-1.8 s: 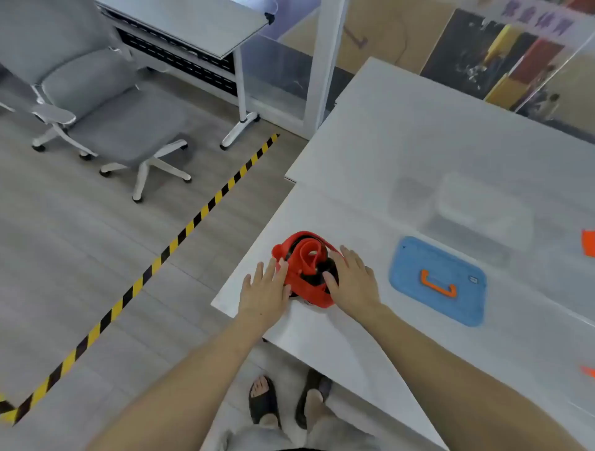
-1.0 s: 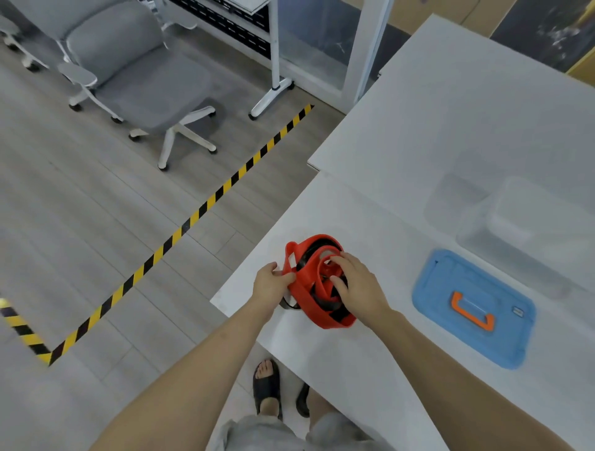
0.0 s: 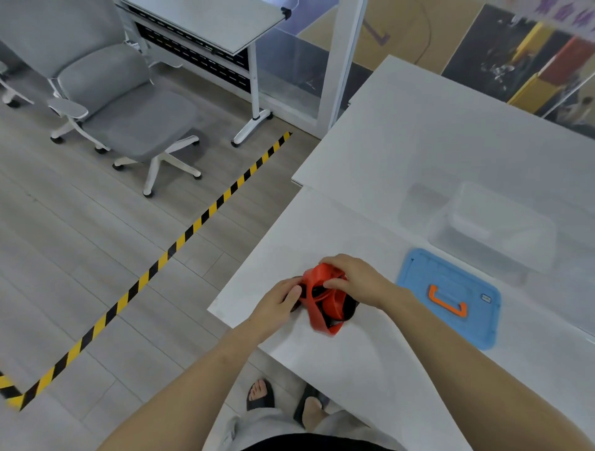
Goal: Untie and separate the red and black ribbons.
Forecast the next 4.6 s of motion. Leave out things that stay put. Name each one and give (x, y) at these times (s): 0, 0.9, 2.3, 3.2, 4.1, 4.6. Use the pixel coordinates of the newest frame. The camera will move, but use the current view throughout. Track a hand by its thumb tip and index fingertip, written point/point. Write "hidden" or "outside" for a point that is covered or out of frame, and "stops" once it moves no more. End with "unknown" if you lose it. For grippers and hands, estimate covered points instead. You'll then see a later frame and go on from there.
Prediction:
red ribbon: (325, 296) (311, 281) (311, 302) (325, 313) (332, 306) (334, 301)
black ribbon: (327, 301) (283, 284) (286, 276) (311, 287) (315, 288) (313, 294)
left hand: (302, 288)/(313, 287) (260, 278)/(272, 269) (287, 302)/(277, 271) (305, 316)/(305, 312) (286, 286)/(292, 261) (305, 282)/(278, 244)
right hand: (324, 282)/(318, 267) (348, 265)/(341, 255) (329, 284)/(323, 275) (339, 312)/(344, 302) (344, 292)/(338, 288) (351, 289)/(343, 283)

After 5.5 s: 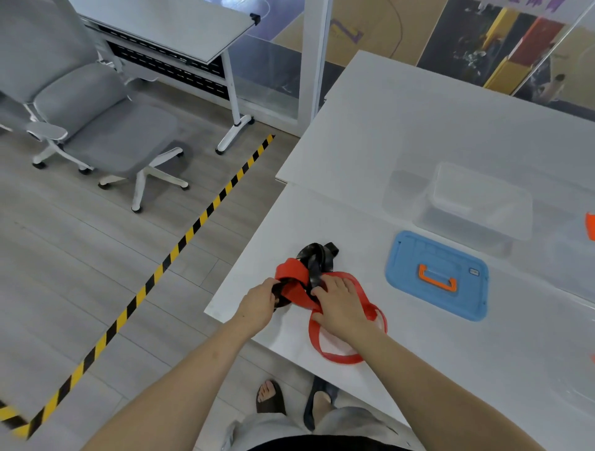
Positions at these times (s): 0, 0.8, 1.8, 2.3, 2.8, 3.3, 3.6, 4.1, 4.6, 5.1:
red ribbon: (311, 299) (322, 310) (335, 300) (337, 278) (354, 279) (341, 292) (337, 294) (329, 296) (349, 316) (358, 316)
black ribbon: (311, 265) (293, 280) (302, 280) (305, 301) (303, 308) (305, 311) (303, 311) (303, 314) (307, 319) (300, 314)
left hand: (267, 293)/(278, 284) (265, 295)/(271, 286) (271, 282)/(277, 268) (266, 293)/(267, 288) (263, 283)/(276, 271) (271, 322)/(288, 309) (273, 319)/(286, 316) (277, 321)/(290, 311) (289, 326)/(304, 314) (303, 334)/(312, 319)
right hand: (315, 315)/(316, 295) (293, 287)/(290, 266) (322, 262)/(327, 247) (329, 254)/(339, 234) (364, 284)/(358, 252) (351, 326)/(355, 278) (353, 314)/(339, 246) (354, 295)/(350, 289) (369, 321)/(367, 314) (376, 324)/(375, 313)

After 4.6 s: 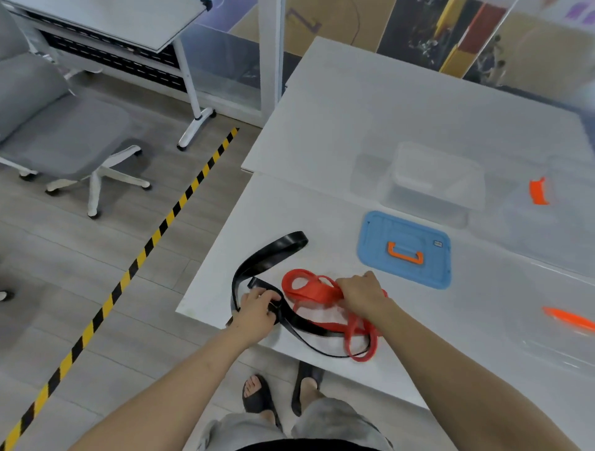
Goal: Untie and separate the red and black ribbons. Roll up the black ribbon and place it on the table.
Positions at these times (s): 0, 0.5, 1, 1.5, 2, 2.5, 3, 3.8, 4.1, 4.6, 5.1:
red ribbon: (325, 298) (335, 297) (391, 285) (387, 316) (386, 320) (398, 306) stops
black ribbon: (284, 305) (277, 301) (274, 294) (283, 297) (284, 299) (273, 293) (267, 293) (246, 276) (249, 281) (260, 293) (302, 296)
left hand: (266, 314)/(280, 300) (281, 320)/(288, 304) (308, 312)/(308, 296) (329, 326)/(329, 311) (325, 327)/(325, 309) (278, 322)/(282, 304) (250, 318)/(223, 284) (207, 288)/(216, 288) (212, 280)/(212, 270) (224, 296)/(233, 295) (285, 280)/(304, 289)
right hand: (344, 299)/(342, 293) (351, 301)/(349, 291) (409, 286)/(406, 274) (408, 339)/(408, 300) (392, 343)/(408, 294) (334, 321)/(339, 292) (295, 328)/(306, 299) (266, 271)/(264, 262) (272, 275)/(270, 251) (263, 278)/(276, 279) (318, 279)/(325, 273)

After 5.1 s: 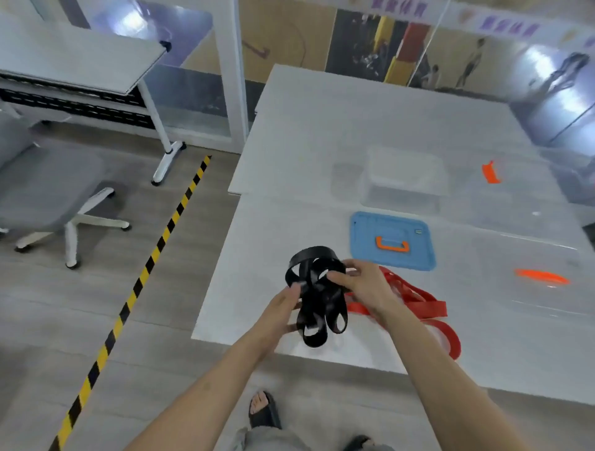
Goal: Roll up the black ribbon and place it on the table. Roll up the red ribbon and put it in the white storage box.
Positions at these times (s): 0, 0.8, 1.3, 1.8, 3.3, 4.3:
black ribbon: (317, 293) (579, 387) outside (594, 354) (578, 331) (578, 331)
left hand: (299, 281)/(317, 287) (579, 381)/(585, 376) outside outside/(583, 339) (559, 356)/(535, 329) (407, 341)/(396, 318)
right hand: (328, 275)/(332, 270) outside outside outside (591, 349)/(577, 338) (453, 359)/(444, 323)

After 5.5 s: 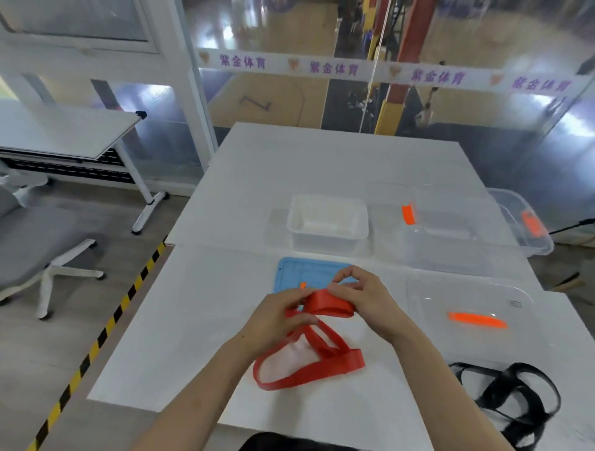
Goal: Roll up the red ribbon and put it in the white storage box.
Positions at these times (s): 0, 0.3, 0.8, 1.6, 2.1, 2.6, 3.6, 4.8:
red ribbon: (321, 339) (308, 330) (304, 316) (339, 302) (320, 302) (334, 304) (325, 279) (319, 260)
left hand: (317, 318)/(325, 292) (306, 285)/(312, 266) (294, 254)/(302, 246) (304, 258)/(298, 249) (311, 250)/(317, 221) (286, 224)/(290, 207) (282, 216)/(284, 201) (308, 220)/(318, 208)
right hand: (328, 286)/(335, 287) (342, 260)/(331, 268) (300, 287)/(315, 270) (316, 254)/(322, 240) (311, 266)/(332, 243) (312, 274)/(334, 247) (326, 258)/(338, 243) (324, 258)/(340, 229)

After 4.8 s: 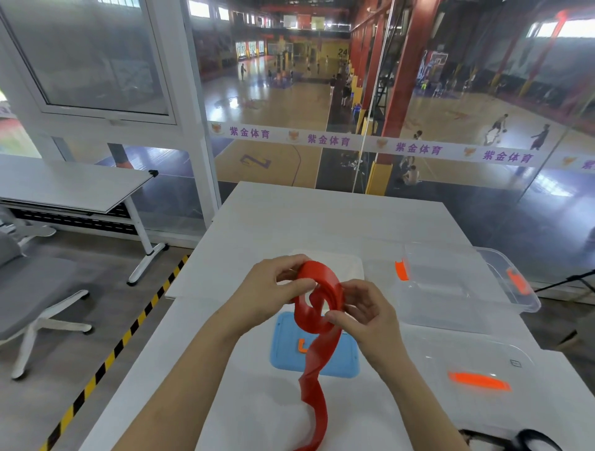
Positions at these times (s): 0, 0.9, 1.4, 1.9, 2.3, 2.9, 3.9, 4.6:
red ribbon: (321, 316) (326, 281) (330, 277) (325, 302) (326, 295) (328, 286) (329, 287) (330, 299)
left hand: (312, 280)/(320, 270) (300, 250)/(309, 239) (313, 269)/(315, 241) (318, 292)/(320, 270) (309, 288)/(314, 272) (315, 271)/(322, 252) (314, 273)/(315, 249) (326, 284)/(328, 260)
right hand: (325, 315)/(339, 288) (340, 285)/(349, 266) (346, 270)/(353, 253) (329, 300)/(335, 276) (336, 293)/(354, 274) (333, 291)/(344, 263) (345, 296)/(354, 270) (340, 299)/(347, 270)

